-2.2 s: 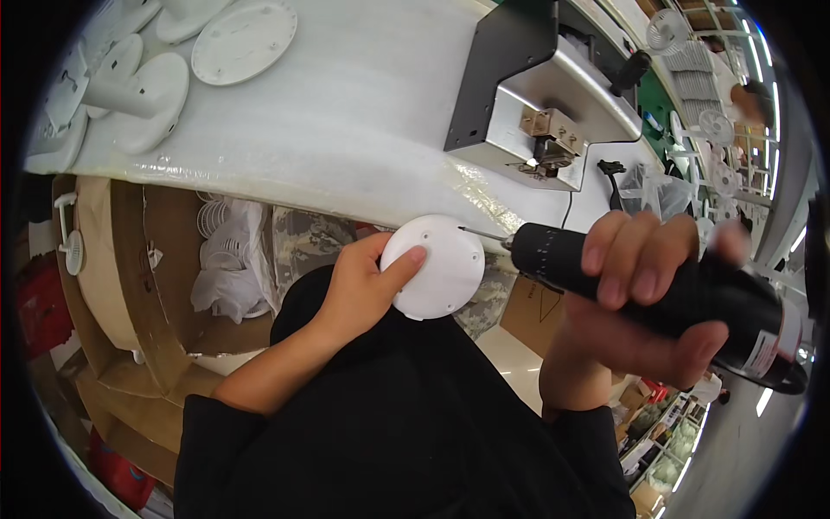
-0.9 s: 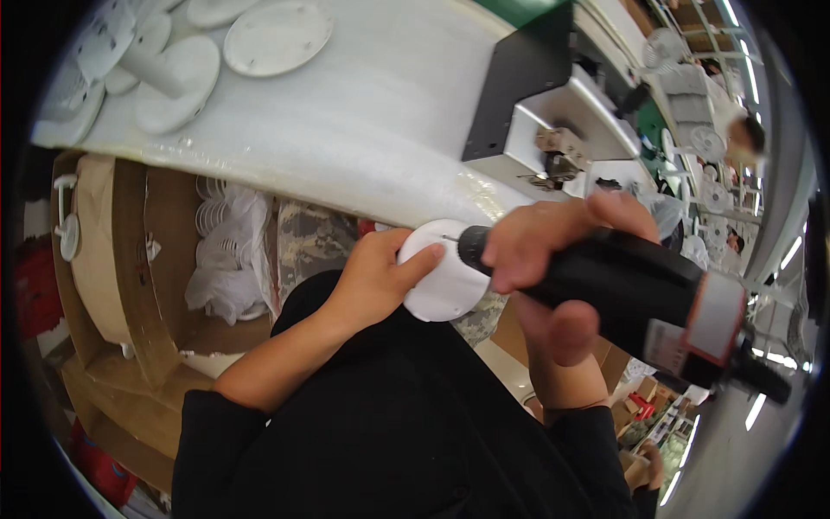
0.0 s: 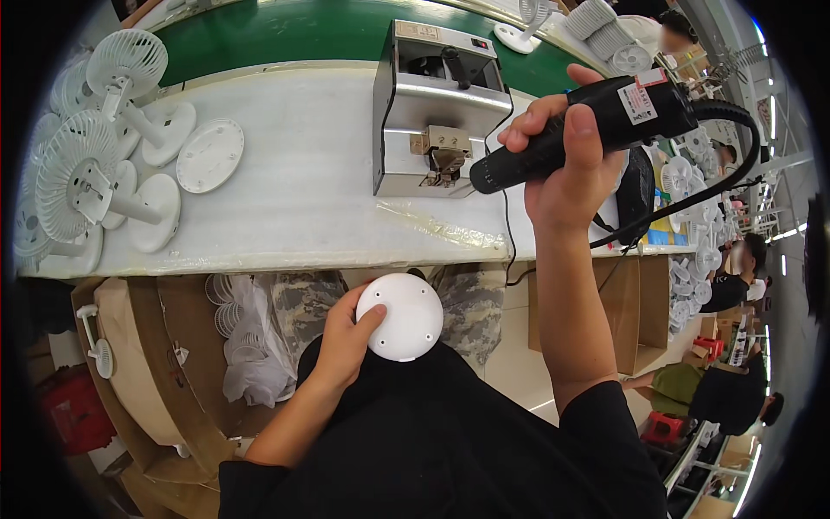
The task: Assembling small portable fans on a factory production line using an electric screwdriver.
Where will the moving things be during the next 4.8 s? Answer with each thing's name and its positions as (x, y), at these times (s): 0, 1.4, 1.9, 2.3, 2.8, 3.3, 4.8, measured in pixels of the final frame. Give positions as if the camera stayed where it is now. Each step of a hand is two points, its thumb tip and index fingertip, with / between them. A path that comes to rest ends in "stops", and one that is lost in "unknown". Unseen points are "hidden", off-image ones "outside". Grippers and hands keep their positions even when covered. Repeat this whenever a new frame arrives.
black electric screwdriver: (584, 132) (602, 108) stops
small white desk fan: (399, 317) (411, 345) (424, 356) (434, 353) (432, 349) (419, 346) (409, 341)
left hand: (380, 311)/(382, 290) (390, 408)/(380, 374) (338, 329)/(368, 356) (349, 338)/(376, 367) (362, 344)/(375, 382) (318, 333)/(356, 355) (314, 309)/(338, 341)
right hand: (578, 105)/(564, 62) (444, 418)/(442, 385) (431, 433)/(450, 405) (406, 412)/(437, 397) (386, 411)/(421, 396) (407, 408)/(431, 397) (411, 380)/(390, 389)

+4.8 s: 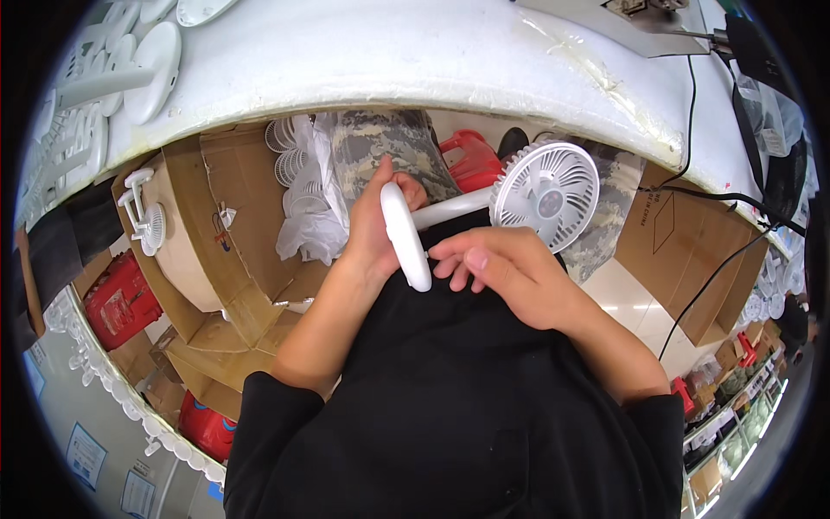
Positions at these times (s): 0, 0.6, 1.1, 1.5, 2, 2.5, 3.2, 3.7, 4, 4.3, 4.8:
small white desk fan: (477, 208) (343, 194) hidden outside hidden hidden hidden hidden hidden hidden hidden
small white desk fan: hidden hidden hidden hidden hidden hidden hidden (440, 283) (553, 211) (549, 189) (543, 175)
left hand: (379, 157)/(400, 194) (171, 192)/(226, 243) outside outside outside outside unknown
right hand: (466, 258)/(442, 260) (631, 339)/(604, 315) (612, 172)/(595, 168) (646, 178)/(636, 170) (525, 208)/(529, 203) (525, 198)/(534, 197) (553, 156)/(557, 162) (726, 200)/(763, 142) unknown

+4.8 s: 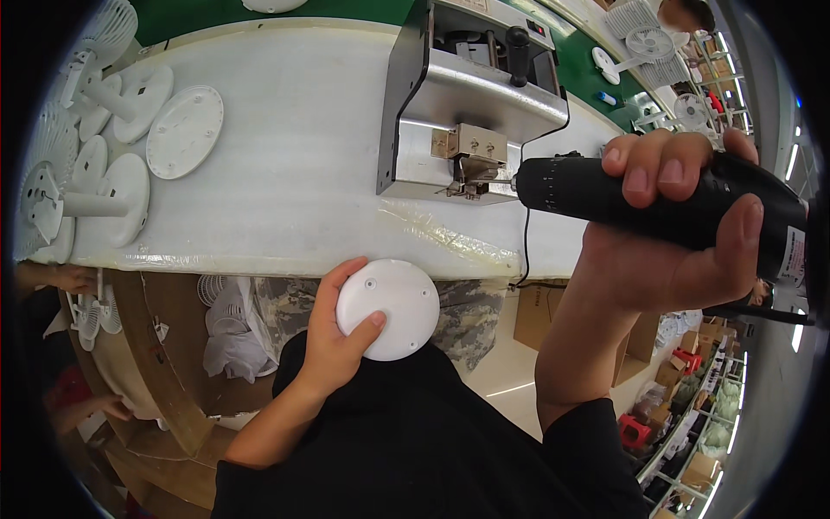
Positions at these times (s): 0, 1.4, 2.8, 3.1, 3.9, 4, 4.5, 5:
black electric screwdriver: (668, 208) (593, 317) (651, 233) (651, 216) (517, 325) (517, 328) (499, 335) (673, 298)
small white desk fan: (388, 309) hidden (401, 319) (403, 318) (370, 320) (369, 319) (375, 315) (403, 336)
right hand: (753, 227)/(734, 119) (675, 381)/(682, 242) (756, 260)/(744, 153) (763, 217)/(724, 115) (655, 389)/(640, 206) (639, 419)/(630, 249) (565, 431)/(571, 266) (754, 341)/(772, 195)

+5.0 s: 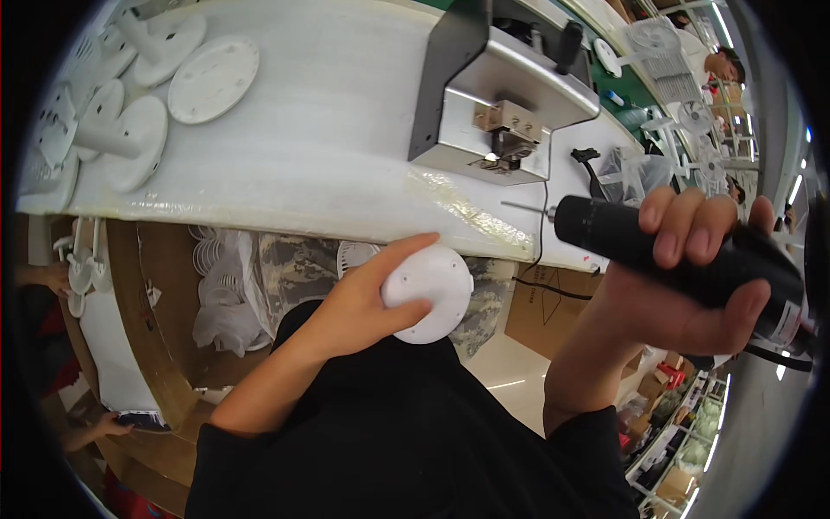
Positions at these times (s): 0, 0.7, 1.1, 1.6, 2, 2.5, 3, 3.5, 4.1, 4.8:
black electric screwdriver: (685, 262) (671, 165) (628, 262) (592, 255) (566, 257) (591, 265) (682, 229) (673, 182) (629, 264) (603, 231)
small white desk fan: (421, 291) (402, 278) (422, 277) (429, 276) (435, 279) (430, 276) (393, 342) (405, 321) (409, 266) (419, 266)
left hand: (421, 302)/(425, 244) (389, 280)/(383, 230) (416, 276)/(413, 224) (422, 278)/(424, 221) (426, 280)/(430, 225) (418, 282)/(422, 219) (387, 376)/(414, 314) (380, 329)/(382, 285) (398, 263)/(386, 215) (410, 262)/(399, 216)
right hand: (753, 321)/(770, 189) (763, 191)/(722, 84) (726, 329)/(707, 143) (681, 339)/(643, 146) (631, 380)/(605, 195) (611, 346)/(593, 64) (742, 265)/(741, 145) (741, 193)/(709, 103) (718, 331)/(708, 172) (689, 289)/(633, 125)

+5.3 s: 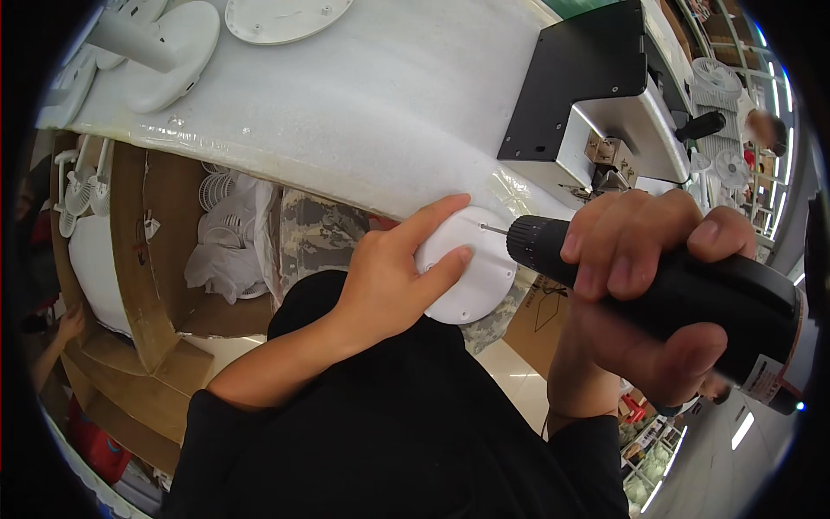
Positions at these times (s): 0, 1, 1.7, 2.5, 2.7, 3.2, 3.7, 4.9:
black electric screwdriver: (659, 292) (673, 220) (663, 200) (695, 219) stops
small white desk fan: (464, 265) (416, 249) (377, 263) (342, 289) (348, 290) (310, 281) (295, 266) (304, 273)
small white desk fan: (713, 185) (713, 185) (713, 185) (713, 185) (713, 185) (679, 160) (711, 206) (707, 263)
left hand: (455, 256)/(452, 209) (403, 240)/(407, 193) (351, 238)/(372, 199) (310, 258)/(344, 225) (313, 265)/(342, 224) (266, 270)/(282, 225) (257, 237)/(277, 202) (275, 267)/(284, 219)
right hand: (698, 388)/(702, 232) (713, 238)/(718, 187) (723, 281)/(729, 181) (722, 341)/(709, 326) (706, 172)/(698, 166) (648, 132)/(645, 135) (717, 192)/(714, 187) (686, 245)/(680, 239)

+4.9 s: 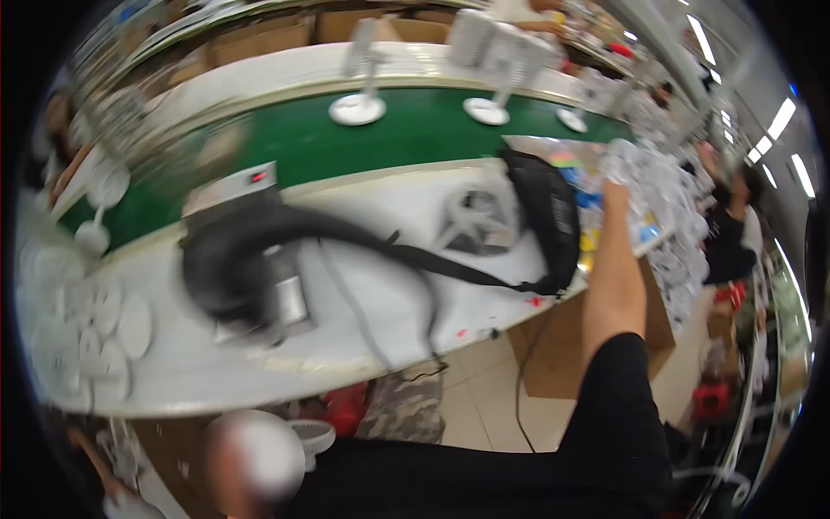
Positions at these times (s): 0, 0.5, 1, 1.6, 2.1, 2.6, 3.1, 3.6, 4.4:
small white desk fan: (270, 454) (299, 454) (340, 449) (305, 485) (318, 467) (321, 458) (323, 464) (322, 462) (318, 458)
left hand: (242, 454)/(242, 424) (259, 454)/(261, 419) (275, 430)/(292, 405) (251, 467)/(273, 440) (259, 455)/(292, 482) (277, 445)/(295, 461) (267, 471)/(304, 484) (273, 484)/(301, 494) (291, 478)/(293, 488)
right hand: (609, 170)/(602, 171) (756, 327)/(730, 349) (322, 422)/(334, 422) (317, 512)/(338, 491) outside/(349, 506) (320, 501)/(348, 485) (355, 518)/(361, 494) outside/(352, 504) (325, 513)/(339, 499)

